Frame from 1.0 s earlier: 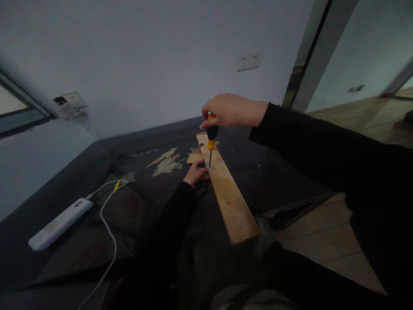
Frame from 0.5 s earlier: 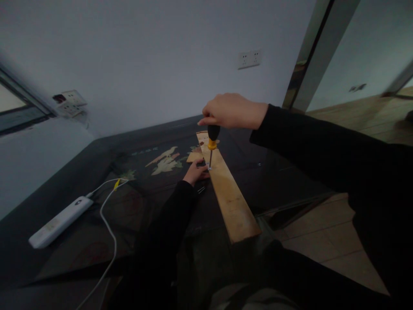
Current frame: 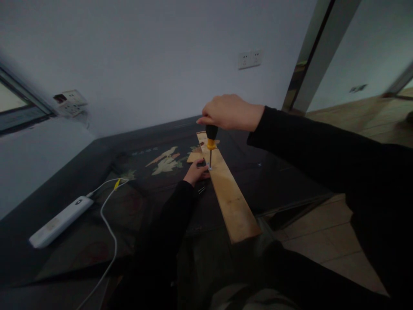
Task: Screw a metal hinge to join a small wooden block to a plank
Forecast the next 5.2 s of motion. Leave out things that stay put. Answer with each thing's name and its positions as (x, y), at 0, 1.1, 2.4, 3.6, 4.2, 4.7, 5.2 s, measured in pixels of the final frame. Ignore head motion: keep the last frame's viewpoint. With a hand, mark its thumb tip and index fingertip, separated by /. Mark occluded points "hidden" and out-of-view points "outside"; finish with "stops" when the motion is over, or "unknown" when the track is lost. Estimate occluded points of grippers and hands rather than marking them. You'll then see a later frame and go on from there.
right hand: (200, 123)/(209, 118) (202, 122)/(208, 118) (204, 123)/(209, 118) (203, 127)/(205, 123) (205, 127)/(205, 123) (210, 130)/(205, 126) (204, 129)/(206, 123)

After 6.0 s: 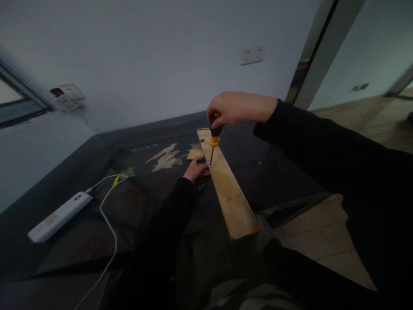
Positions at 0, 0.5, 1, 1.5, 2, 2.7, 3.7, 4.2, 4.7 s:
right hand: (212, 128)/(210, 123) (209, 130)/(209, 122) (201, 121)/(208, 117) (209, 128)/(211, 125) (212, 127)/(209, 122) (212, 128)/(210, 126) (208, 127)/(211, 120) (202, 122)/(212, 118) (206, 120)/(213, 118)

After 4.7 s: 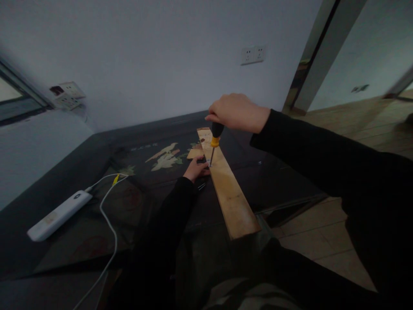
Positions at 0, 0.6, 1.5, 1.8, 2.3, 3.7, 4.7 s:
right hand: (207, 120)/(213, 118) (207, 122)/(213, 119) (206, 127)/(210, 119) (211, 124)/(211, 121) (214, 131)/(207, 124) (210, 128)/(208, 123) (200, 122)/(208, 118)

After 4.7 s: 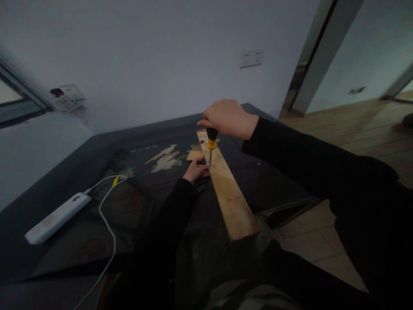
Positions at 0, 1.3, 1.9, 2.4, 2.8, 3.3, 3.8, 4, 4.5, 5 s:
yellow and black screwdriver: (212, 143) (213, 143) (213, 144) (225, 123) (227, 146) (237, 148) (235, 152) (235, 153) (234, 154) (232, 155)
small wooden block: (194, 156) (194, 156) (194, 156) (194, 156) (194, 156) (196, 155) (195, 160) (194, 165) (191, 166) (188, 167)
left hand: (211, 165)/(204, 159) (210, 168)/(204, 159) (211, 168)/(205, 159) (211, 168)/(205, 159) (206, 166)/(201, 158) (191, 156)/(191, 151) (198, 161)/(196, 154) (195, 167)/(192, 158) (201, 167)/(202, 161) (207, 169)/(205, 164)
right hand: (199, 124)/(208, 121) (206, 129)/(210, 125) (205, 136)/(208, 131) (230, 115)/(234, 113) (236, 147)/(236, 146) (240, 154)/(234, 151) (238, 157)/(234, 155) (239, 158)/(234, 156) (236, 160)/(233, 155) (232, 156)/(232, 153)

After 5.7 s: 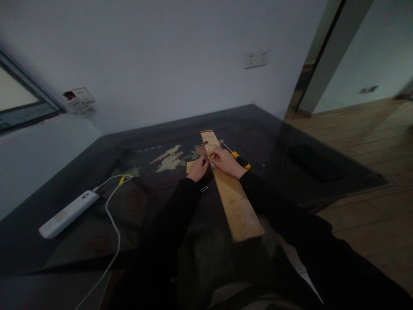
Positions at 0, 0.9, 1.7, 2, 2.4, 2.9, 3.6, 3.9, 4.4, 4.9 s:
small wooden block: (192, 167) (198, 166) (203, 170) stops
small silver screw: (204, 188) (204, 188) (204, 188) (204, 188) (204, 188) (204, 188) (203, 185) (202, 184) (201, 182) (202, 157)
left hand: (208, 162)/(208, 164) (199, 165)/(198, 158) (208, 175)/(207, 160) (210, 175)/(208, 161) (210, 174)/(208, 161) (210, 174)/(208, 163) (206, 175)/(209, 163) (203, 175)/(209, 163) (206, 176)/(209, 165) (210, 174)/(209, 163)
right hand: (212, 160)/(210, 157) (208, 170)/(209, 163) (209, 169)/(208, 163) (209, 169)/(208, 163) (209, 170)/(208, 162) (210, 167)/(208, 162) (205, 189)/(203, 188) (204, 192)/(203, 191) (201, 183)/(201, 181) (202, 155)/(204, 154)

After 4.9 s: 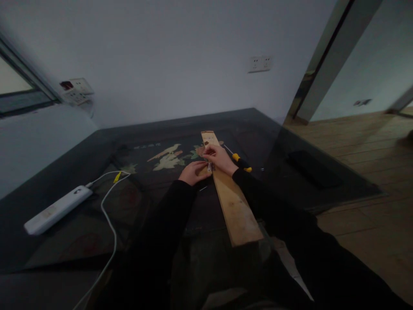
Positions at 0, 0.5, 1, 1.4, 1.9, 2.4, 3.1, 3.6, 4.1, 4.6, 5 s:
yellow and black screwdriver: (237, 158) (237, 158) (237, 158) (237, 158) (238, 158) (238, 157) (237, 147) (233, 149) (216, 144) (198, 147) (196, 150)
small silver screw: (203, 158) (208, 164) stops
right hand: (204, 156)/(205, 154) (208, 160)/(206, 160) (207, 162)/(205, 162) (206, 162)/(206, 162) (220, 155)/(220, 154) (240, 165)/(239, 154) (248, 140)/(250, 135) (241, 143)/(244, 137) (216, 141)/(216, 129) (190, 147)/(181, 133) (181, 146)/(179, 141)

